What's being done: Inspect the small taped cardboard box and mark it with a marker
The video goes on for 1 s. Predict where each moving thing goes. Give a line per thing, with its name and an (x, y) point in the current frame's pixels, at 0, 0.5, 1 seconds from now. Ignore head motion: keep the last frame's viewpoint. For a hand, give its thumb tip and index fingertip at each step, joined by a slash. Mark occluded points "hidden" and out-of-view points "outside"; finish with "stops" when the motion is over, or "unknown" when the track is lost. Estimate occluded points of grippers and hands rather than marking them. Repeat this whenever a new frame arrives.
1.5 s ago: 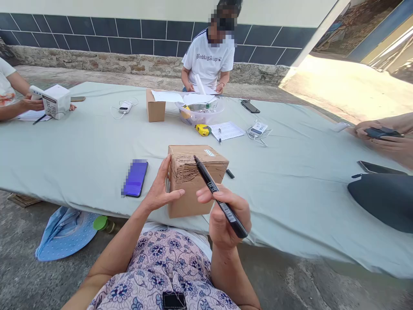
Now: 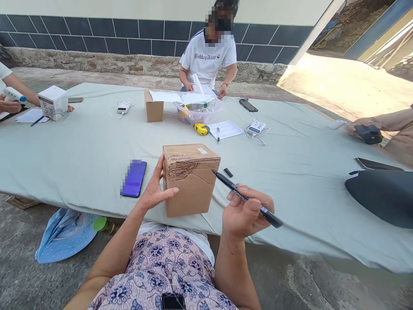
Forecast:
taped brown cardboard box: (189, 179) (189, 170) (191, 161)
black marker: (247, 199) (215, 174) (215, 175)
left hand: (178, 188)/(162, 153) (176, 180)/(162, 145) (178, 171)/(168, 137)
right hand: (249, 198)/(237, 193) (209, 175)/(210, 171) (214, 178)/(213, 171)

